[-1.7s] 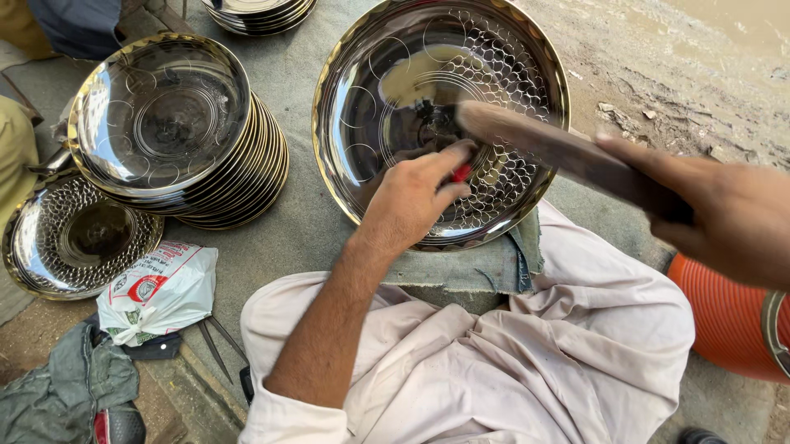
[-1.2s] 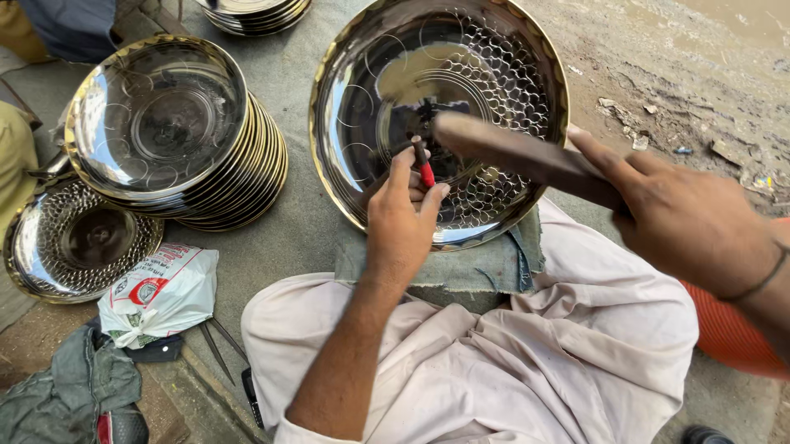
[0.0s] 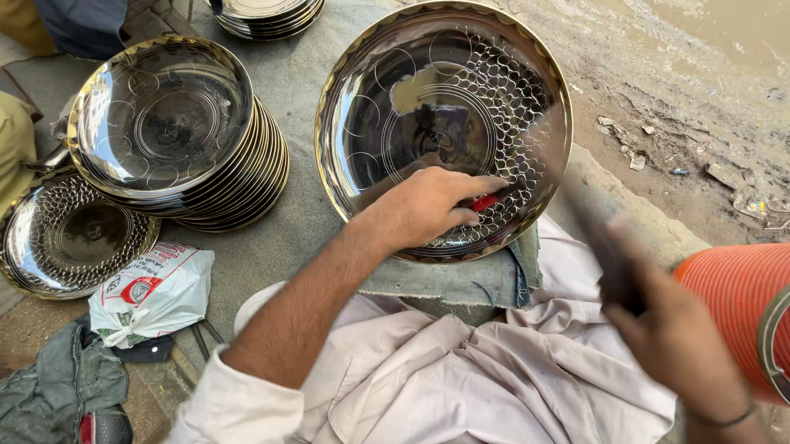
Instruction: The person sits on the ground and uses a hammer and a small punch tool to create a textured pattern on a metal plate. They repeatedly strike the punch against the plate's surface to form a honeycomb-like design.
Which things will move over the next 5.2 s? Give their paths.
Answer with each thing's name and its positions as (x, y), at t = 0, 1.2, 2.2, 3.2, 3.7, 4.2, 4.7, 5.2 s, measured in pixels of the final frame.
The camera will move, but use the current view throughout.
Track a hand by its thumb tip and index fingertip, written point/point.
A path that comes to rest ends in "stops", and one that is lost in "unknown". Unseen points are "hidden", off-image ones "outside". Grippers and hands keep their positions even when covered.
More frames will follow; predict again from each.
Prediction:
wooden mallet stick: (592, 228) (617, 293) (534, 157) (584, 275) (589, 258) (540, 151) (605, 215) (577, 288)
red-handled metal punch: (486, 201) (479, 196) (435, 186) (469, 222) (431, 170) (431, 171) (465, 198) (468, 195)
left hand: (478, 222)/(507, 177) (468, 221)/(497, 176) (441, 205)/(432, 160) (458, 239)/(488, 206) (441, 193)/(433, 149) (443, 188)/(425, 148) (459, 215)/(484, 177) (462, 210)/(487, 183)
right hand: (606, 309)/(621, 226) (584, 337)/(628, 282) (608, 205)/(586, 126) (577, 333)/(620, 269) (576, 324)/(617, 260) (625, 214)/(593, 117) (596, 318)/(616, 239) (556, 345)/(598, 294)

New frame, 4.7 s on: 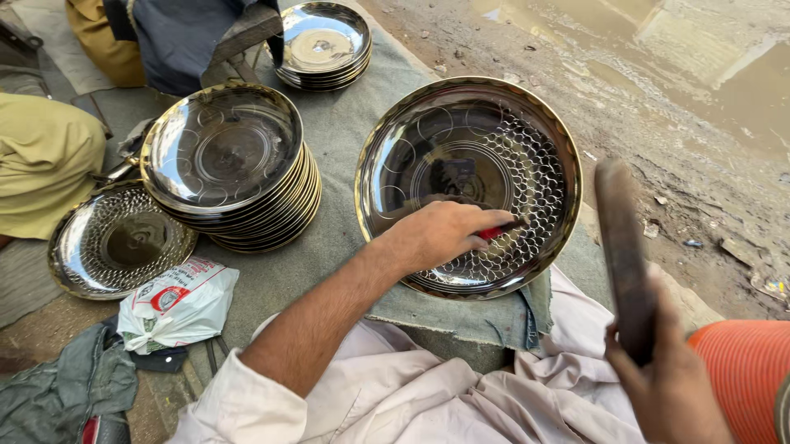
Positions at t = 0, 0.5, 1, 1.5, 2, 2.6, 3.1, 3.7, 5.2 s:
wooden mallet stick: (625, 261) (595, 334) (632, 284) (576, 204) (564, 177) (567, 331) (568, 247) (483, 184) (541, 148)
red-handled metal punch: (492, 232) (495, 230) (500, 229) (465, 211) (464, 213) (491, 260) (470, 219) (426, 219) (443, 216)
left hand: (486, 247)/(511, 215) (489, 243)/(513, 220) (488, 243)/(519, 210) (469, 231)/(463, 193) (469, 234)/(463, 193) (478, 275)/(509, 257) (468, 239)/(479, 196) (444, 226)/(420, 200) (455, 233)/(438, 189)
right hand: (614, 363)/(635, 284) (572, 391)/(616, 341) (600, 349)/(644, 293) (630, 277)/(614, 196) (629, 254)/(605, 170) (561, 398)/(596, 342) (625, 326)/(616, 252) (576, 181)/(519, 158) (579, 223)/(556, 118)

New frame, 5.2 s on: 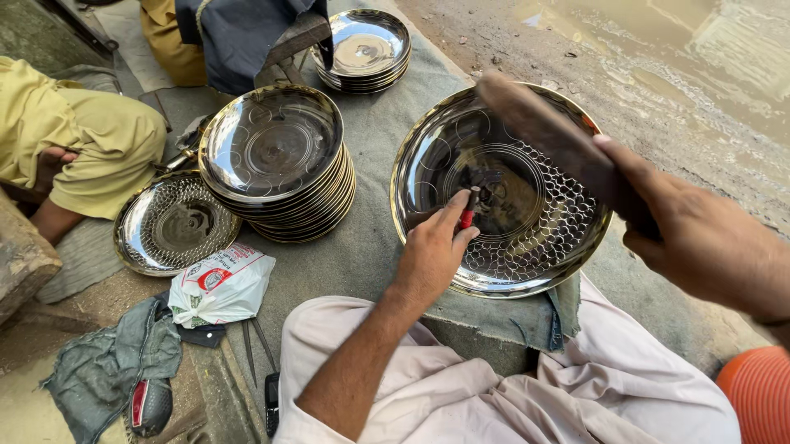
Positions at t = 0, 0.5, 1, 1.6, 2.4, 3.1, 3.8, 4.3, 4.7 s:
wooden mallet stick: (568, 148) (472, 126) (507, 147) (563, 191) (661, 316) (548, 211) (600, 341) (575, 229) (506, 160)
red-handled metal punch: (468, 213) (443, 227) (454, 226) (465, 221) (473, 218) (459, 220) (523, 269) (467, 222) (460, 225)
left hand: (479, 230)/(464, 187) (461, 234)/(434, 215) (472, 235)/(450, 208) (478, 237)/(461, 201) (482, 236)/(477, 195) (475, 236)/(456, 202) (507, 265)/(548, 262) (481, 237)/(461, 204) (475, 239)/(452, 207)
right hand: (604, 224)/(583, 118) (552, 181)/(491, 84) (590, 182)/(539, 124) (676, 230)/(607, 191) (612, 361)/(670, 328) (639, 275)/(626, 214) (579, 402)/(628, 353) (605, 308)/(623, 236) (597, 176)/(542, 144)

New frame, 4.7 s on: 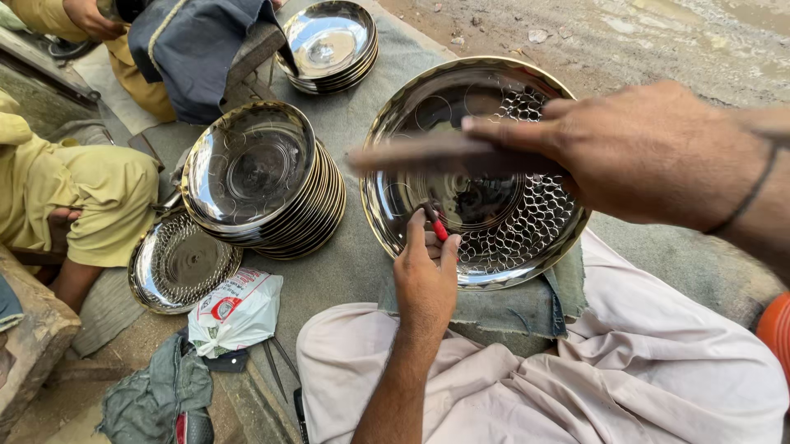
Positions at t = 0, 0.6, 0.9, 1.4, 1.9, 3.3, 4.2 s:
wooden mallet stick: (463, 157) (634, 283) (593, 340) (656, 329) (666, 298) (663, 306) (574, 166)
red-handled metal punch: (438, 227) (507, 243) (509, 270) (517, 257) (507, 247) (516, 245) (460, 217)
left hand: (456, 238)/(427, 209) (497, 263)/(521, 227) (492, 283)/(531, 265) (504, 272)/(544, 246) (497, 263)/(531, 232) (509, 262)/(542, 226) (468, 240)/(452, 201)
right hand: (561, 158)/(500, 131) (638, 366)/(667, 283) (605, 413)/(633, 356) (621, 390)/(687, 344) (618, 359)/(678, 302) (651, 389)/(685, 323) (661, 226)/(609, 166)

